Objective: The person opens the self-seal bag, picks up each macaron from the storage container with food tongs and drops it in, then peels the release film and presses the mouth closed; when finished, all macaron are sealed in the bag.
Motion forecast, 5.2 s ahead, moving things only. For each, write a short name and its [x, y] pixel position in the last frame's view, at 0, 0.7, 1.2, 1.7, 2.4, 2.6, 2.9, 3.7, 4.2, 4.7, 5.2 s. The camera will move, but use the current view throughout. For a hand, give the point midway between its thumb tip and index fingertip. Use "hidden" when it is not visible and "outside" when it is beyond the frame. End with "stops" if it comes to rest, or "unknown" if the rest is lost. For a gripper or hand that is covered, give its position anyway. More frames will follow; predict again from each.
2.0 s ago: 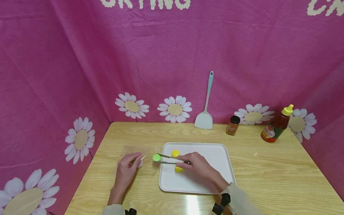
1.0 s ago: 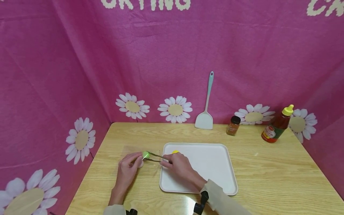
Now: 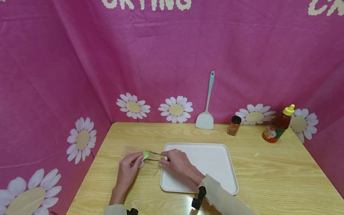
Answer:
metal food tongs: [160, 158] [168, 161] [178, 165] [187, 169] [200, 172] [201, 172] [201, 172] [201, 173] [200, 173] [196, 167] [195, 169]
right hand: [164, 159] [172, 162] [181, 164] [190, 168] [203, 171] [203, 171] [203, 172] [203, 172] [202, 172] [198, 167] [196, 167]

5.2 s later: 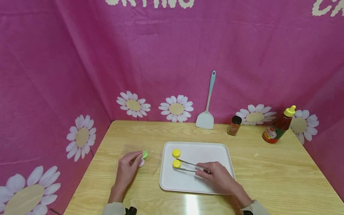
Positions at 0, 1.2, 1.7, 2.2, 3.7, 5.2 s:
metal food tongs: [195, 168] [174, 158] [165, 160] [158, 161] [181, 162] [191, 158]
yellow macaron: [177, 164] [158, 155] [147, 158] [140, 162] [138, 168] [138, 168]
right hand: [196, 167] [178, 159] [167, 161] [160, 160] [184, 162] [197, 162]

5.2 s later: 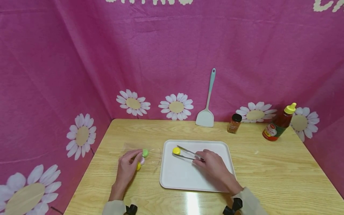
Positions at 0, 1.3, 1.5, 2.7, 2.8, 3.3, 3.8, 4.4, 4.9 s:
metal food tongs: [191, 156] [184, 158] [178, 159] [154, 157] [153, 158] [151, 156] [164, 159] [213, 160] [245, 164]
yellow macaron: [176, 151] [168, 153] [160, 156] hidden hidden hidden hidden hidden hidden
right hand: [197, 160] [187, 160] [181, 161] [158, 158] [157, 157] [156, 157] [172, 161] [215, 162] [246, 167]

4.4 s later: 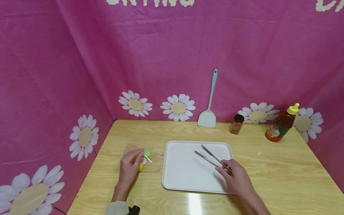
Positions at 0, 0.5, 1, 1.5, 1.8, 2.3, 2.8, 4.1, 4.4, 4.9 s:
metal food tongs: [215, 161] [247, 165] [253, 169] [253, 169] [255, 173] stops
left hand: [147, 150] [147, 150] [147, 150] [147, 150] [146, 150] [147, 150] [147, 150] [147, 149] [155, 143] [161, 146]
right hand: [217, 163] [249, 168] [255, 172] [254, 171] [254, 166] [213, 160] [169, 170] [159, 167] [161, 169] [159, 170]

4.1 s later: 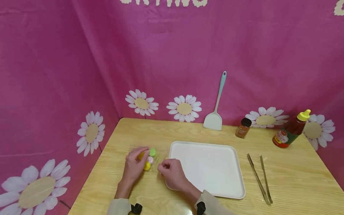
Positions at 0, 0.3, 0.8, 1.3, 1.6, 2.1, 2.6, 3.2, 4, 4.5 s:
clear self-seal plastic bag: [149, 160] [150, 161] [150, 161] [151, 161] [150, 162] [163, 162] [183, 175] [197, 192] [196, 191] [196, 188]
green macaron: [153, 153] [153, 153] [153, 153] [154, 155] [151, 156] [153, 163] [170, 181] [186, 201] [186, 199] [186, 194]
yellow macaron: [147, 166] [147, 166] [147, 166] [147, 167] [151, 171] [170, 169] [192, 179] [211, 198] [209, 197] [208, 193]
yellow macaron: [141, 156] [141, 156] [141, 156] [144, 159] [144, 161] [155, 170] [176, 187] [198, 213] [197, 211] [196, 206]
left hand: [152, 148] [160, 143] [166, 146] [163, 143] [157, 140] [154, 144] [164, 156] [184, 167] [185, 165] [186, 160]
right hand: [163, 167] [165, 169] [163, 170] [163, 169] [168, 171] [184, 161] [205, 162] [218, 171] [214, 172] [215, 168]

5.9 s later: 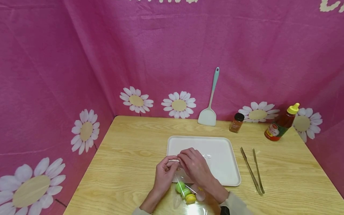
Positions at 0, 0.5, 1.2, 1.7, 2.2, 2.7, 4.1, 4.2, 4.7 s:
thin release film strip: hidden hidden hidden hidden [182, 162] [184, 162] [199, 154] [201, 153] [209, 153]
right hand: [180, 156] [182, 155] [182, 154] [184, 154] [185, 154] [187, 153] [205, 148] [206, 147] [218, 146]

